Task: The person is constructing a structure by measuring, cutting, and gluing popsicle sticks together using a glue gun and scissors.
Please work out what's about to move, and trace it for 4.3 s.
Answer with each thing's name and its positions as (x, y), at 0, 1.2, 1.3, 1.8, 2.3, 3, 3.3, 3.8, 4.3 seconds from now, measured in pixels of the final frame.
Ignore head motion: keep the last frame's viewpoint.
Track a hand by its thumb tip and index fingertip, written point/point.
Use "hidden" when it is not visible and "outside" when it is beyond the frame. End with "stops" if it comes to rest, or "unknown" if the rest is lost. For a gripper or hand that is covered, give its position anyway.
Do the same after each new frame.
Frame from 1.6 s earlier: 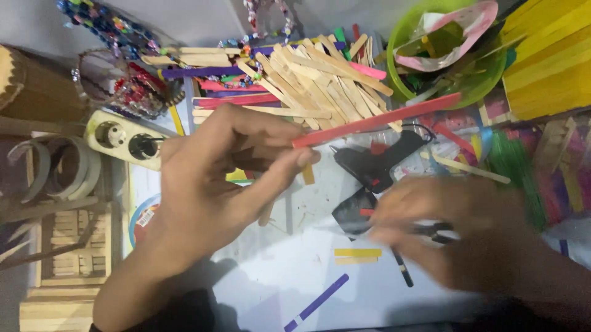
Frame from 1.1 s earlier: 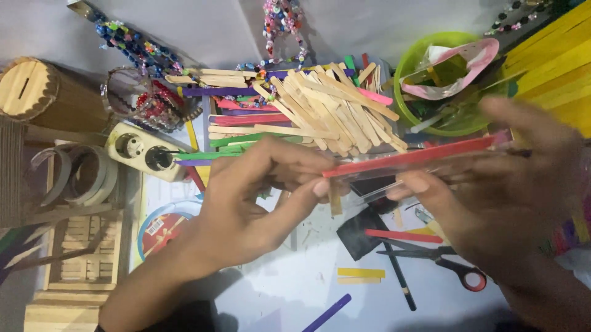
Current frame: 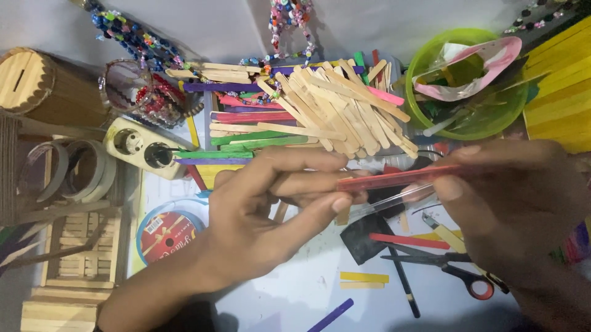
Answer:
red popsicle stick with yellow crosspiece: (416, 176) (413, 176) (413, 175) (414, 176) (413, 175) (409, 175) (412, 178) (410, 170) (404, 168)
left hand: (342, 204)/(337, 164) (341, 203)/(317, 169) (342, 203)/(317, 172) (344, 202)/(312, 172) (342, 203)/(314, 174) (336, 193)/(301, 165) (335, 195)/(296, 165) (329, 187)/(289, 163) (327, 184)/(288, 162)
right hand: (444, 173)/(464, 152) (440, 173)/(467, 155) (443, 173)/(465, 154) (437, 178)/(467, 158) (441, 178)/(468, 155) (460, 187)/(456, 167) (462, 187)/(457, 171) (486, 181)/(487, 151) (481, 180)/(486, 156)

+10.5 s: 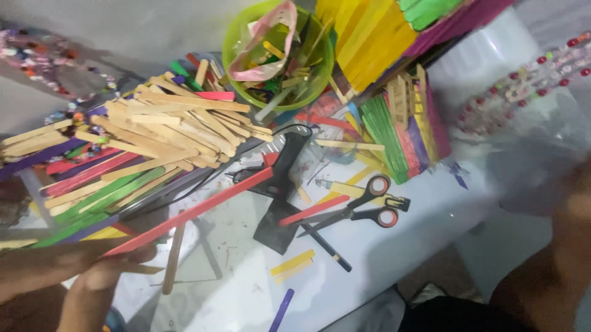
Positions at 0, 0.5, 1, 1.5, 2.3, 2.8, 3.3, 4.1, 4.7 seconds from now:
red popsicle stick with yellow crosspiece: hidden (193, 208) (183, 182) (168, 205) (172, 204) (126, 184) (105, 194) (180, 177) (211, 204)
clear stencil ruler: hidden hidden hidden (217, 95) (271, 164) (298, 167) (198, 141) (219, 176) (232, 208)

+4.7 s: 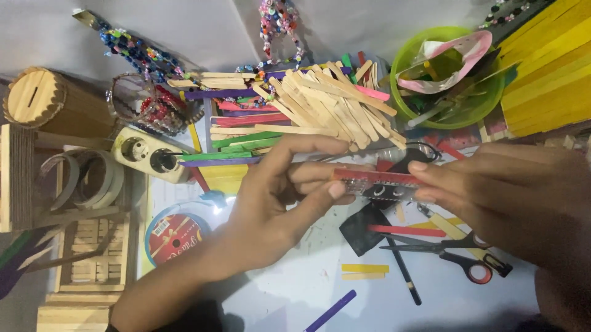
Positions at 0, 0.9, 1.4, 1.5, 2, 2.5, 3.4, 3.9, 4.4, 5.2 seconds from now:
red popsicle stick with yellow crosspiece: (392, 178) (400, 181) (399, 181) (398, 181) (386, 172) (368, 174) (359, 180) (360, 193) (348, 245) (341, 208)
red popsicle stick: (406, 231) (406, 231) (406, 231) (406, 231) (406, 231) (406, 231) (406, 231) (406, 231) (406, 231) (390, 237)
clear stencil ruler: (411, 188) (410, 190) (411, 190) (411, 190) (414, 186) (408, 191) (399, 202) (392, 207) (471, 211) (339, 189)
left hand: (341, 189)/(344, 148) (341, 190)/(342, 153) (339, 190)/(335, 158) (338, 189)/(334, 158) (325, 176)/(313, 146) (321, 175)/(301, 144) (320, 175)/(295, 143) (329, 200)/(310, 171) (359, 233)/(356, 230) (312, 194)/(306, 194)
right hand: (422, 205)/(417, 176) (447, 211)/(424, 190) (455, 213)/(420, 191) (451, 212)/(421, 186) (475, 192)/(459, 161) (484, 193)/(464, 168) (486, 208)/(473, 179) (479, 218)/(443, 202) (514, 236)/(511, 233) (402, 243)/(405, 235)

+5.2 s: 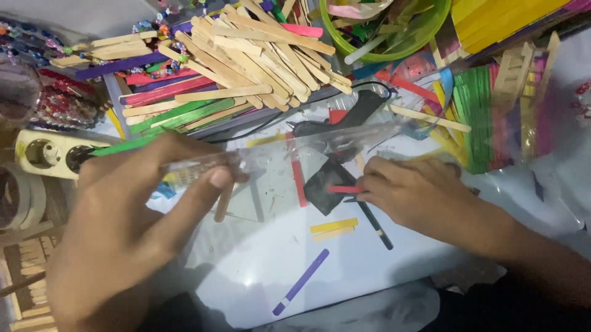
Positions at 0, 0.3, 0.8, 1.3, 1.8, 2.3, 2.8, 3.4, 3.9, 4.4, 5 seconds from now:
red popsicle stick: (353, 189) (374, 179) (381, 179) (368, 129) (316, 188) (267, 199) (202, 174) (244, 131) (251, 159) (273, 147) (276, 142)
clear stencil ruler: (282, 152) (272, 149) (283, 159) (296, 262) (261, 253) stops
black and red scissors: (356, 200) (356, 200) (356, 200) (356, 200) (356, 200) (356, 200) (412, 191) (397, 155) (321, 154) (316, 153) (312, 149)
left hand: (219, 171)/(216, 172) (213, 170)/(216, 131) (235, 197)/(240, 163) (276, 262)/(292, 251) (288, 209)/(300, 164) (265, 187)/(264, 149) (186, 155)/(187, 115) (217, 144)/(230, 113) (230, 174)/(242, 150) (240, 159)/(256, 140) (244, 155)/(259, 136)
right hand: (362, 195)/(363, 186) (378, 193)/(381, 186) (379, 181)/(381, 160) (368, 120)/(394, 49) (322, 199)/(332, 134) (398, 189)/(382, 165) (443, 206)/(421, 193) (400, 191)/(377, 146) (323, 220)/(317, 151) (332, 224)/(303, 133) (329, 219)/(303, 132)

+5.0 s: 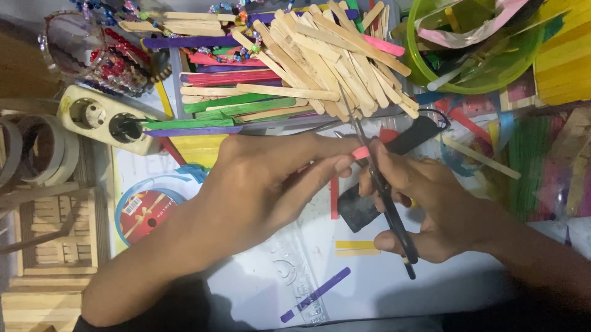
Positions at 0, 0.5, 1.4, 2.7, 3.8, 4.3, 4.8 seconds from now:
red popsicle stick: (357, 155) (361, 154) (364, 154) (363, 155) (365, 160) (369, 165) (368, 167)
left hand: (340, 165)/(357, 148) (342, 168)/(361, 143) (345, 169)/(364, 142) (346, 168)/(363, 144) (347, 171)/(365, 149) (350, 176)/(368, 157) (351, 176)/(368, 157)

